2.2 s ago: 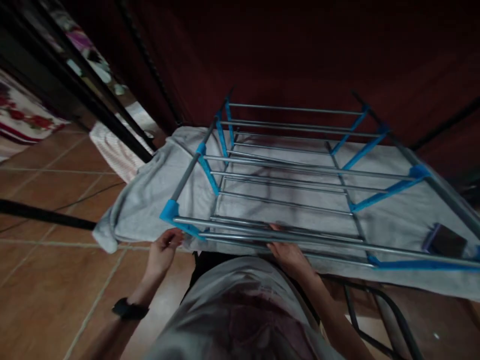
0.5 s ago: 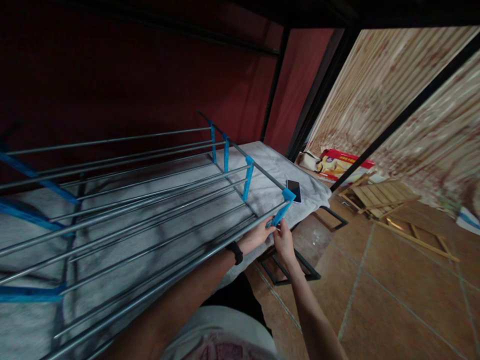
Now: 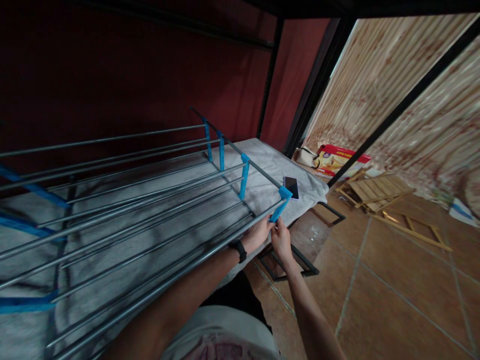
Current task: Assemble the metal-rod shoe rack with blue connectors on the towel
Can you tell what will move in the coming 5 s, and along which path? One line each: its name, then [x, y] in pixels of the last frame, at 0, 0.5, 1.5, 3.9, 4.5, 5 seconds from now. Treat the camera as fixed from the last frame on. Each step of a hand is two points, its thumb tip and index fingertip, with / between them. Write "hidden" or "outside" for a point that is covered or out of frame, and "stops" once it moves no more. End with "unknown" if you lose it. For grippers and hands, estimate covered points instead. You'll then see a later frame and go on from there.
metal shoe rack with blue connectors: [165, 205] [164, 205] [162, 207] [154, 209] [157, 209] [132, 235]
left hand: [273, 224]/[272, 222] [273, 224]/[270, 224] [267, 228]/[270, 223] [239, 239]/[243, 235] [239, 238]/[245, 234] unknown
right hand: [272, 227]/[270, 224] [273, 227]/[270, 224] [270, 231]/[267, 226] [272, 224]/[272, 210] [272, 228]/[271, 212] [270, 240]/[281, 221]

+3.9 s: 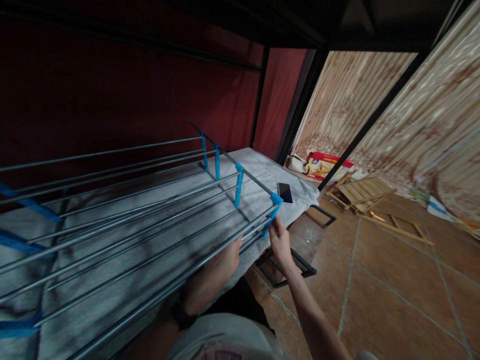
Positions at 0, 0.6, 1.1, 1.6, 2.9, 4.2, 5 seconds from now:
metal shoe rack with blue connectors: [157, 218] [160, 218] [139, 243] [139, 243] [140, 242] [135, 244] [136, 244]
thin metal rod: [187, 281] [190, 281] [186, 291] [181, 302] [156, 314] [148, 324] [155, 317]
right hand: [270, 227]/[269, 214] [270, 231]/[269, 215] [270, 241]/[278, 222] [193, 300]/[179, 294] outside outside outside

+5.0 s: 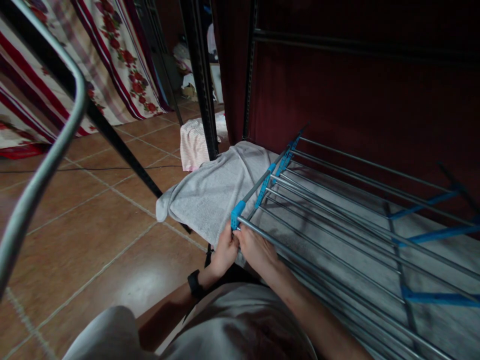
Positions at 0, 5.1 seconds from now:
left hand: [240, 231]/[240, 216] [274, 255]/[286, 249]
right hand: [237, 232]/[236, 232] outside

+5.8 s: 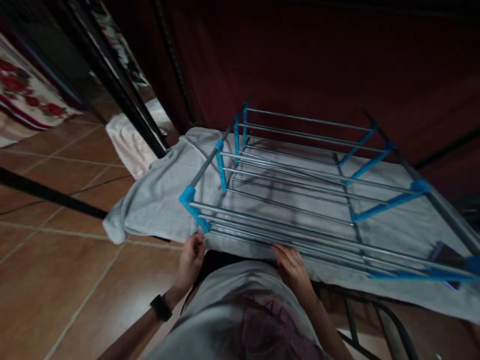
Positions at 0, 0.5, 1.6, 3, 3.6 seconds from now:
thin metal rod: [285, 246] [285, 252] [288, 256] stops
left hand: [207, 243]/[205, 239] [210, 238]/[209, 232] [214, 237]/[213, 232] [213, 232]/[213, 224] [213, 236]/[213, 225]
right hand: [281, 261]/[272, 250] [260, 252]/[256, 246] [264, 254]/[258, 246] [231, 240]/[228, 234] [214, 232]/[217, 232]

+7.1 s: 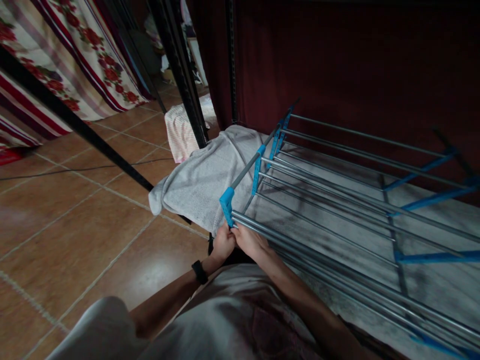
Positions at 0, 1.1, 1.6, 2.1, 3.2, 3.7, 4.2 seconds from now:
metal shoe rack with blue connectors: [330, 208] [329, 205] [329, 206] [330, 206] [331, 207] [335, 197] [331, 196]
right hand: [233, 229]/[233, 229] [235, 229]/[235, 230] [235, 232]/[234, 232] [234, 233]/[235, 230] [251, 232]/[246, 219] [246, 231]/[245, 221] [249, 228]/[248, 221]

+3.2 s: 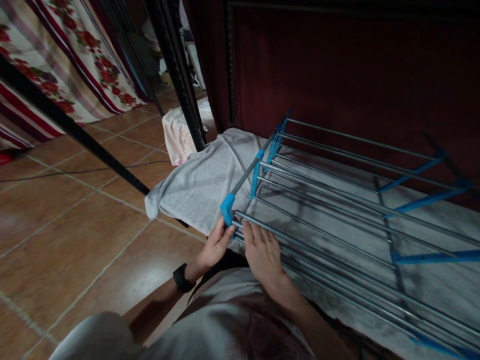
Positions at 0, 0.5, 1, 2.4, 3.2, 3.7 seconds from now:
metal shoe rack with blue connectors: [327, 210] [331, 199] [327, 199] [336, 207] stops
left hand: [234, 228]/[236, 215] [235, 226]/[233, 214] [237, 224]/[237, 215] [228, 193]/[242, 212] [235, 196]/[243, 208] [234, 198]/[241, 210]
right hand: [248, 236]/[243, 222] [244, 234]/[243, 225] [246, 232]/[245, 225] [251, 226]/[248, 216] [253, 230]/[248, 218] [250, 230]/[247, 220]

